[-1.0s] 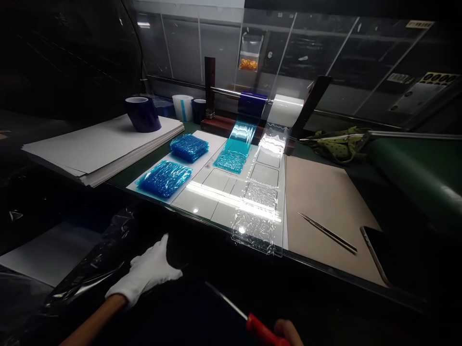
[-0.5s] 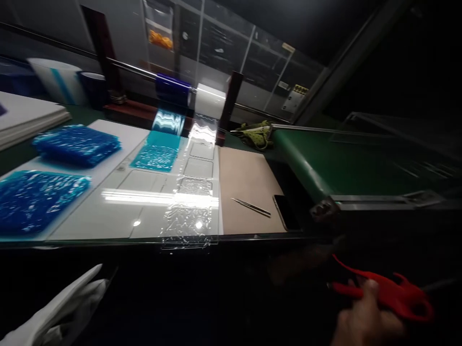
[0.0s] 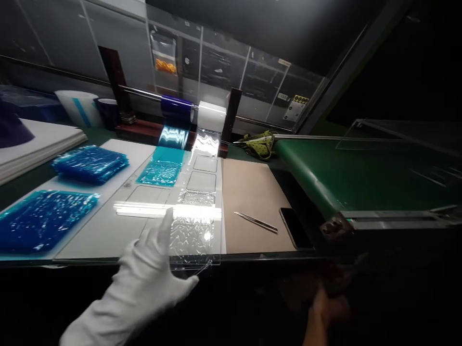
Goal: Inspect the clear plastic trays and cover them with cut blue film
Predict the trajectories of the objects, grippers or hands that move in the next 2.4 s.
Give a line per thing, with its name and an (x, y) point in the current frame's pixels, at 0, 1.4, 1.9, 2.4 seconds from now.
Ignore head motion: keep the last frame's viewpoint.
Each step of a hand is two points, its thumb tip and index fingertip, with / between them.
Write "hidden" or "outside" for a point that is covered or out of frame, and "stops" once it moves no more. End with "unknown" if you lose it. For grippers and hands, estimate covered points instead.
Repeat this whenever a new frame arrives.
right hand: (308, 271)/(315, 257) (208, 195)/(211, 160) (208, 189)/(207, 157) (205, 191)/(209, 160)

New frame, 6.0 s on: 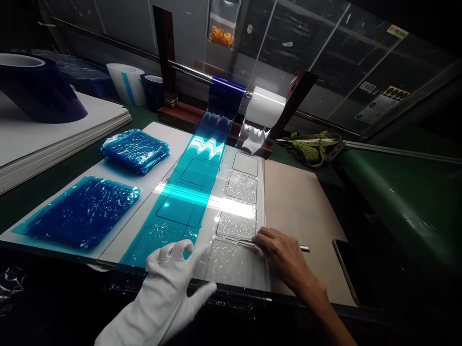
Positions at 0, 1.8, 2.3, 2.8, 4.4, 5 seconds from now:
slim metal cutter: (278, 245) hidden (255, 199) (266, 197) (305, 259) (270, 249)
blue film strip: (186, 192) (190, 183) stops
clear plastic tray: (231, 262) (183, 203) (178, 203) stops
clear plastic tray: (237, 220) (237, 220) (237, 220) (237, 220) (216, 153) (200, 170)
left hand: (210, 292)/(205, 247) (180, 175)/(178, 167) (218, 207)/(220, 204) (219, 206)/(221, 201) (215, 146)/(209, 148) (204, 147)/(200, 130)

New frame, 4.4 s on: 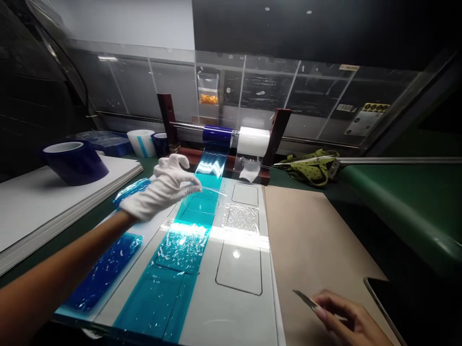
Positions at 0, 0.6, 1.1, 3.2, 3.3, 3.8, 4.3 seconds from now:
slim metal cutter: (321, 311) (274, 299) (232, 288) (224, 247) (213, 230) (207, 217) (241, 260)
clear plastic tray: (209, 191) (199, 207) stops
left hand: (202, 189)/(199, 190) (199, 188)/(196, 172) (135, 275)/(127, 273) unknown

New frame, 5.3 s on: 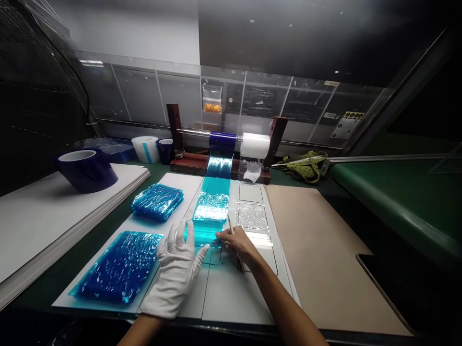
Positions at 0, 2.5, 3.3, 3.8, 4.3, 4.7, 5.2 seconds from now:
slim metal cutter: (235, 240) (331, 294) stops
stack of blue-filmed trays: (121, 266) (217, 272) (225, 259) (232, 247) (237, 253) (234, 262) (234, 257)
right hand: (216, 228)/(219, 238) (231, 289)/(230, 235) (229, 276)/(218, 231) (236, 264)/(241, 226) (241, 286)/(264, 230) (238, 274)/(240, 247) (251, 255)/(225, 238)

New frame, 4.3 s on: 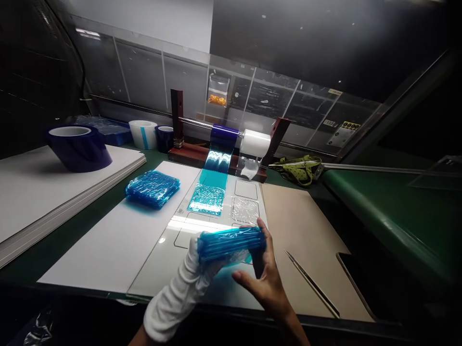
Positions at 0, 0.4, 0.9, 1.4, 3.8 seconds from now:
stack of blue-filmed trays: (231, 243) (227, 252) (226, 247) (223, 243) (218, 255)
left hand: (211, 256)/(207, 234) (218, 263)/(201, 229) (197, 262)/(170, 229) (191, 264)/(160, 236) (210, 260)/(194, 233)
right hand: (234, 272)/(259, 223) (231, 263)/(234, 238) (244, 246)/(220, 229) (235, 245)/(218, 227) (228, 274)/(234, 237)

